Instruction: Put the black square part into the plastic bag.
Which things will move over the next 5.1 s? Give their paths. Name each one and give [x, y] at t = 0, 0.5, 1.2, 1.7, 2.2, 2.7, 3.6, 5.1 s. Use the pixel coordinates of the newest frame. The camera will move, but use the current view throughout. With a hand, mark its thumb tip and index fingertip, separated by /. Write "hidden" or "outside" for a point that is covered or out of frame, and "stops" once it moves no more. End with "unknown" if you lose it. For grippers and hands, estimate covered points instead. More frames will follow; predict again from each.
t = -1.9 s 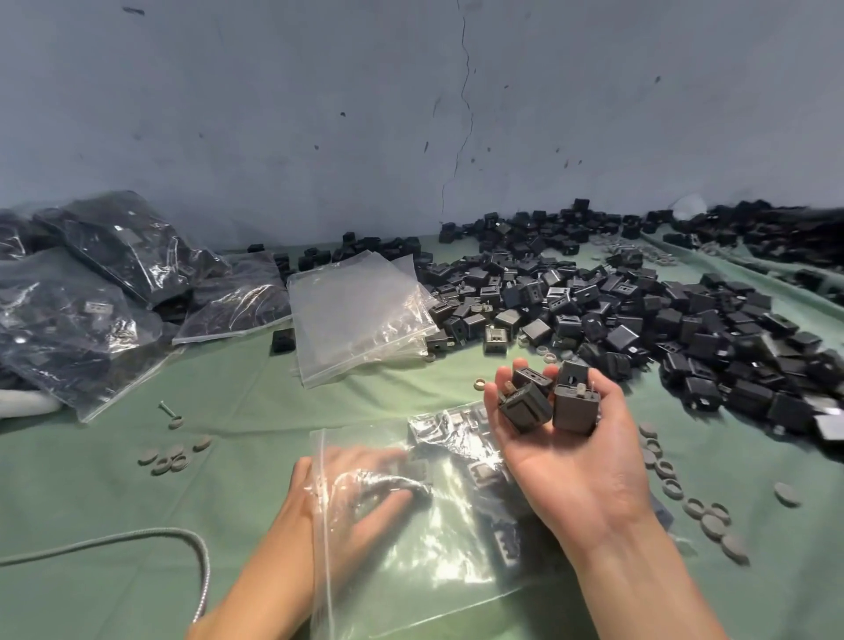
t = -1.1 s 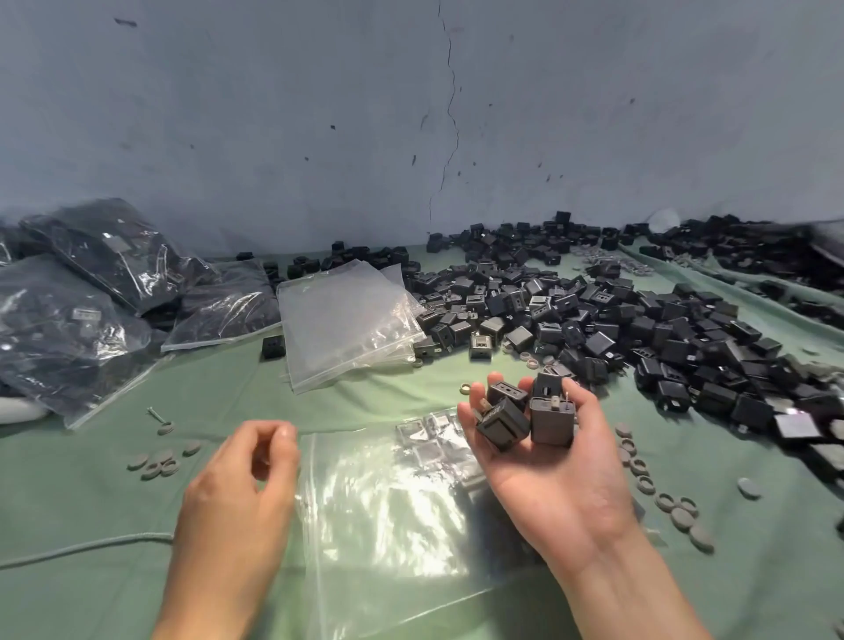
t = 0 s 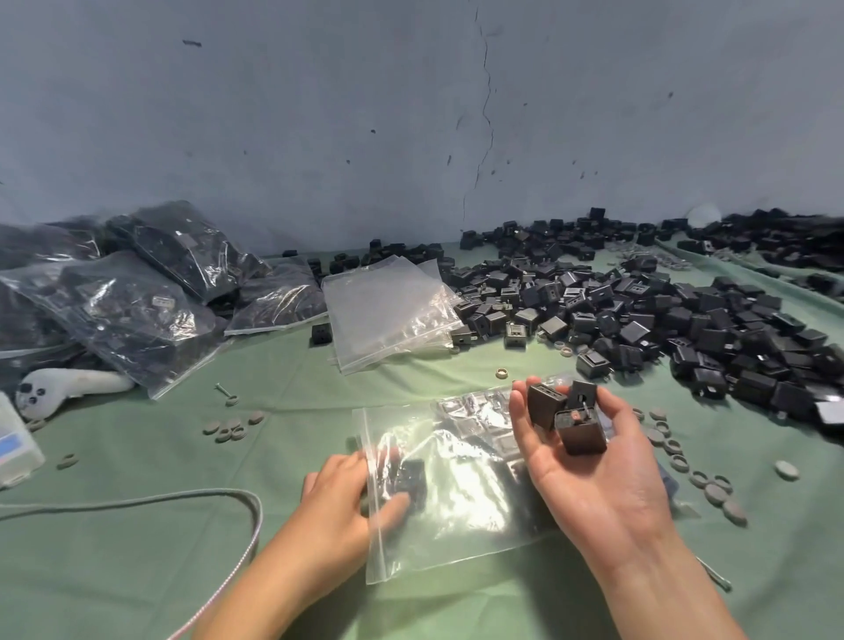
clear zip bag of black parts: [488, 475] [495, 473] [491, 472] [494, 496] [494, 496] [491, 486] [496, 469] [483, 478]
black square part: [409, 484] [465, 467] [479, 450] stops
black square part: [580, 433] [584, 412] [578, 392] [464, 423] [337, 461] [405, 512] [476, 489] hidden
black square part: [545, 404] [558, 382] [556, 364] [494, 389] [519, 389] [552, 393] [551, 366] [360, 492]
black square part: [582, 397] [586, 379] [583, 361] [495, 443] [521, 450] [550, 445] [548, 410] [566, 440]
left hand: [409, 497]/[411, 462] [465, 485]/[455, 449] [409, 432]/[397, 454] [456, 420]/[458, 409] [377, 456]/[350, 440] [414, 530]/[411, 485] [466, 510]/[447, 497] [371, 479]/[358, 481]
right hand: [581, 374]/[548, 374] [589, 359]/[542, 358] [582, 339]/[539, 344] [474, 380]/[446, 400] [497, 386]/[489, 394] [533, 383]/[523, 394] [537, 353]/[531, 365] [521, 409]/[526, 368]

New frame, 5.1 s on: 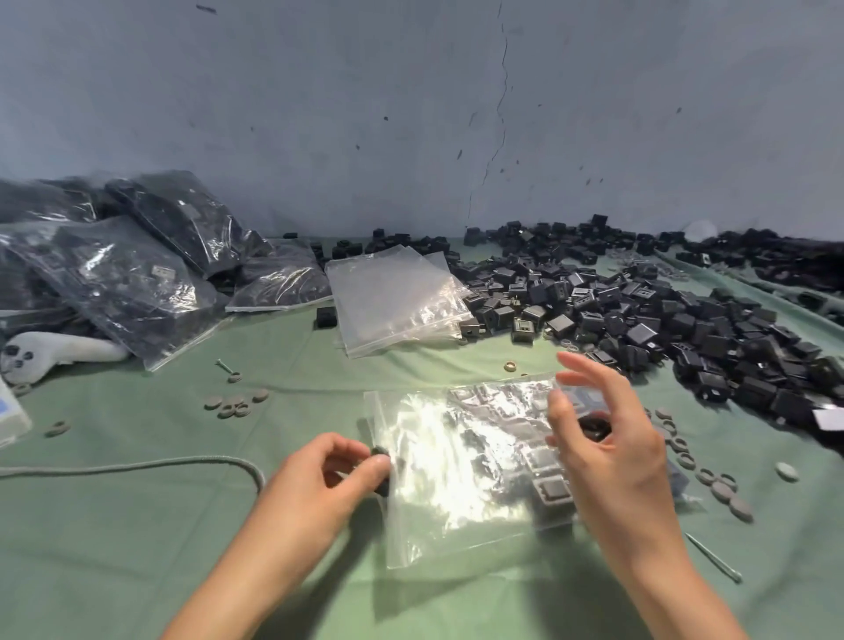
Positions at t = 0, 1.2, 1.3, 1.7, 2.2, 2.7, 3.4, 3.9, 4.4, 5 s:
black square part: [380, 471] [499, 501] [504, 502] [523, 499] stops
black square part: [595, 428] [633, 406] [632, 403] [629, 388] [618, 372] [618, 342] [616, 334] [651, 335] [636, 347] hidden
black square part: hidden hidden hidden hidden hidden hidden hidden hidden [520, 278] [628, 328]
left hand: [390, 460]/[373, 462] [472, 499]/[459, 492] [483, 503]/[448, 492] [497, 484]/[447, 488] [403, 324]/[410, 327] [539, 334]/[491, 296] [516, 317]/[498, 304] [512, 315]/[487, 307] [537, 272]/[524, 293] [662, 335]/[622, 334]
right hand: [549, 395]/[556, 354] [623, 371]/[623, 352] [621, 368]/[621, 352] [611, 354]/[616, 338] [638, 338]/[625, 338] [622, 307]/[609, 309] [615, 300]/[607, 305] [650, 302]/[640, 308] [634, 314]/[627, 317] [621, 329]/[578, 323]

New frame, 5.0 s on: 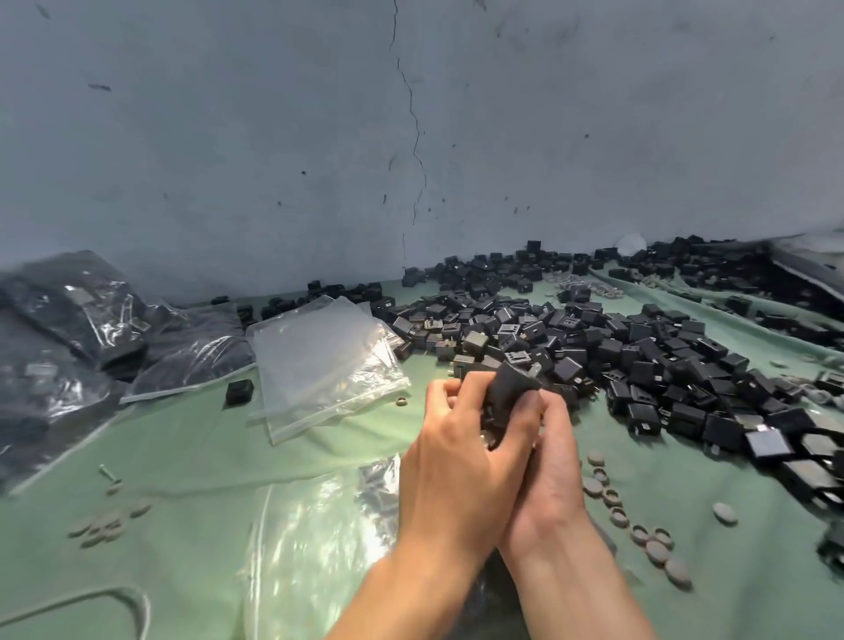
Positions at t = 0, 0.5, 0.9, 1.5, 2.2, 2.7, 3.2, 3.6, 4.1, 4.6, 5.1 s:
clear zip bag of black parts: [363, 541] [363, 541] [363, 541] [363, 541] [407, 554] [409, 540] [382, 544] [390, 551] [394, 552] [397, 550] [402, 552]
black square part: [512, 389] [450, 422] [297, 434] [191, 570] [275, 559] [308, 538] [302, 545] [304, 530] [326, 529] [325, 515] [336, 511]
black square part: hidden hidden hidden [446, 495] [498, 459] [642, 422] [519, 430] [495, 440] [498, 438] [499, 439] [491, 445]
black square part: hidden hidden hidden [505, 462] [550, 435] [696, 420] [564, 417] [542, 422] [546, 418] [546, 414] [539, 416]
black square part: hidden hidden hidden [498, 507] [544, 475] [692, 448] [563, 449] [539, 456] [542, 453] [542, 449] [534, 452]
black square part: hidden hidden hidden [419, 464] [465, 437] [576, 430] hidden hidden hidden hidden hidden
left hand: [541, 398]/[512, 393] [476, 417]/[485, 431] [317, 442]/[345, 427] [223, 579]/[210, 564] [283, 593]/[267, 499] [313, 548]/[304, 491] [298, 558]/[307, 530] [325, 559]/[311, 494] [329, 562]/[339, 493] [315, 546]/[323, 476] [308, 543]/[327, 488]

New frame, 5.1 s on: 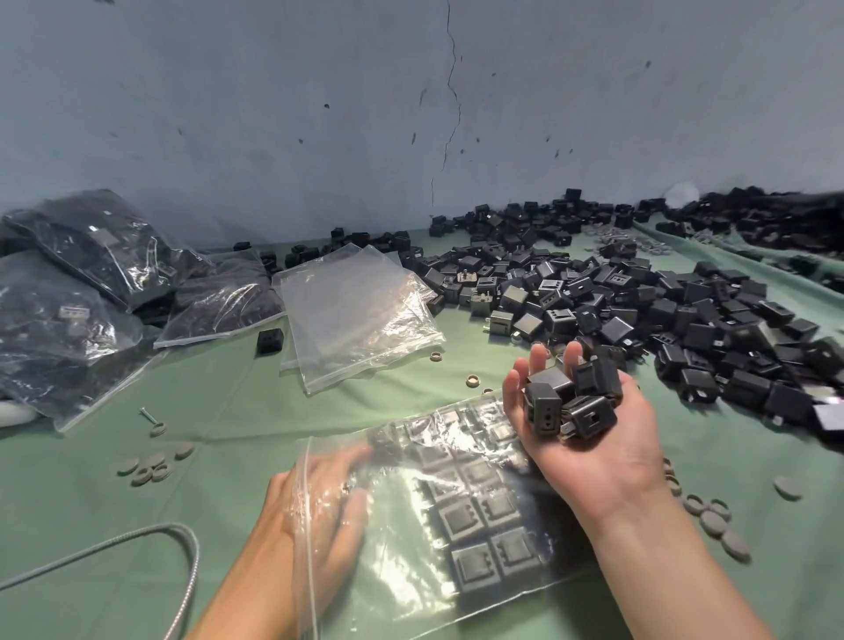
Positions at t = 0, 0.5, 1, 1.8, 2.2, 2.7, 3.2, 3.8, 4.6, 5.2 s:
clear zip bag of black parts: [448, 508] [445, 547] [445, 547] [421, 564] [427, 545] [429, 533] [442, 549] [442, 549] [457, 541] [453, 534]
black square part: [543, 408] [462, 455] [221, 510] [327, 543] [371, 486] [380, 471] [391, 473] stops
black square part: [551, 383] [473, 417] [531, 431] [527, 437] [520, 430] [513, 408] [488, 406] [364, 491] [331, 539] [359, 535]
black square part: [597, 380] [517, 412] [583, 425] [577, 433] [569, 426] [560, 401] [535, 397] [475, 491] [541, 486] [539, 444]
black square part: [589, 417] [513, 459] [577, 472] [571, 477] [562, 469] [553, 441] [526, 440] [493, 561] [582, 545] [571, 491]
left hand: [353, 494]/[370, 442] [436, 464]/[444, 420] [250, 515]/[243, 470] [333, 563]/[315, 518] [363, 508]/[364, 478] [375, 493]/[357, 477] [277, 453]/[297, 452] [378, 518]/[374, 448] [340, 580]/[326, 516] [370, 565]/[367, 512]
right hand: [595, 356]/[569, 340] [525, 388]/[490, 380] [581, 401]/[549, 383] [572, 404]/[550, 386] [568, 397]/[542, 381] [559, 373]/[532, 360] [534, 372]/[507, 360] [475, 458]/[446, 433] [567, 455]/[538, 431] [547, 424]/[535, 402]

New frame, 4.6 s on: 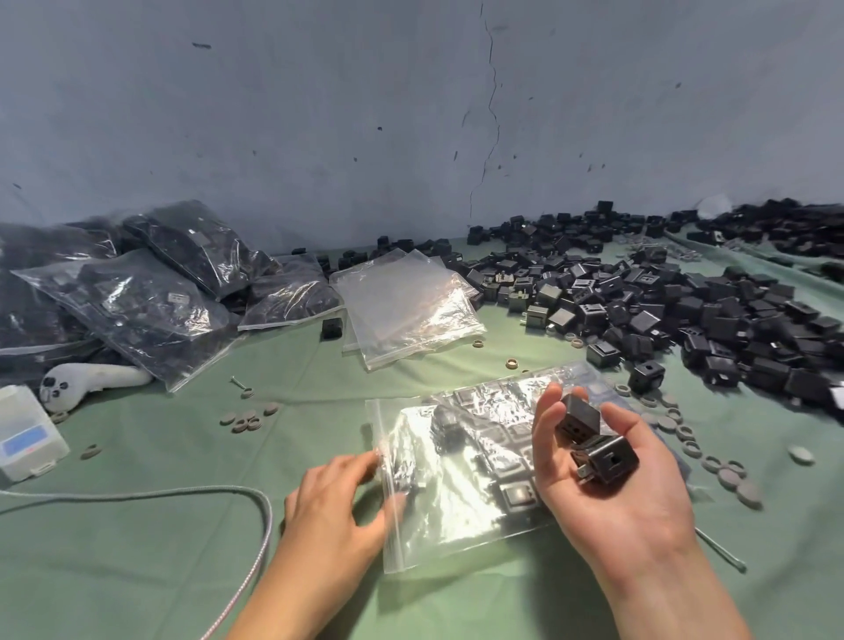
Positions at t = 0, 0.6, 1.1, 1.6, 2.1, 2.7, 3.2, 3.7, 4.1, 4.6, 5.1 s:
black square part: [400, 472] [425, 466] [459, 440] [460, 458] stops
black square part: [576, 418] [574, 395] [558, 368] [483, 357] [374, 432] [419, 495] [442, 484] [466, 473] hidden hidden hidden
black square part: [609, 461] [601, 432] [575, 400] [513, 441] [460, 507] [533, 417] [542, 404] [531, 366] [434, 404] [354, 488] [409, 510]
left hand: [411, 497]/[394, 456] [436, 484]/[428, 453] [454, 467]/[437, 448] [393, 402]/[415, 395] [366, 442]/[364, 425] [426, 517]/[422, 494] [444, 510]/[427, 482] [442, 474]/[427, 486] [409, 426]/[428, 418] [340, 476]/[340, 476] [396, 476]/[401, 501]
right hand: [598, 393]/[574, 377] [581, 377]/[571, 363] [558, 354]/[544, 342] [491, 351]/[458, 360] [406, 426]/[392, 395] [540, 375]/[528, 367] [534, 403]/[531, 362] [538, 342]/[514, 354] [454, 383]/[411, 397] [494, 389]/[476, 370] [529, 384]/[515, 362]

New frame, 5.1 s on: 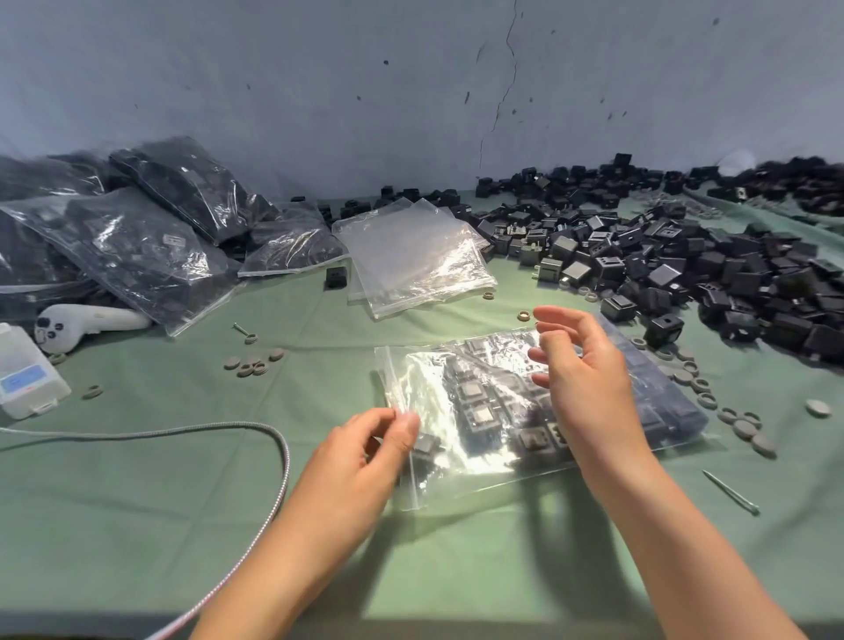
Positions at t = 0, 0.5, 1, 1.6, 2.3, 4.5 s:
black square part: [423, 451] [467, 452] [489, 456] [491, 452] hidden hidden
left hand: [413, 417]/[414, 443] [426, 433]/[429, 436] [455, 446]/[435, 459] [399, 398]/[388, 384] [683, 326]/[663, 275] unknown
right hand: [550, 330]/[536, 308] [551, 327]/[536, 307] [542, 338]/[526, 317] [581, 335]/[559, 316] [733, 334]/[726, 330] unknown

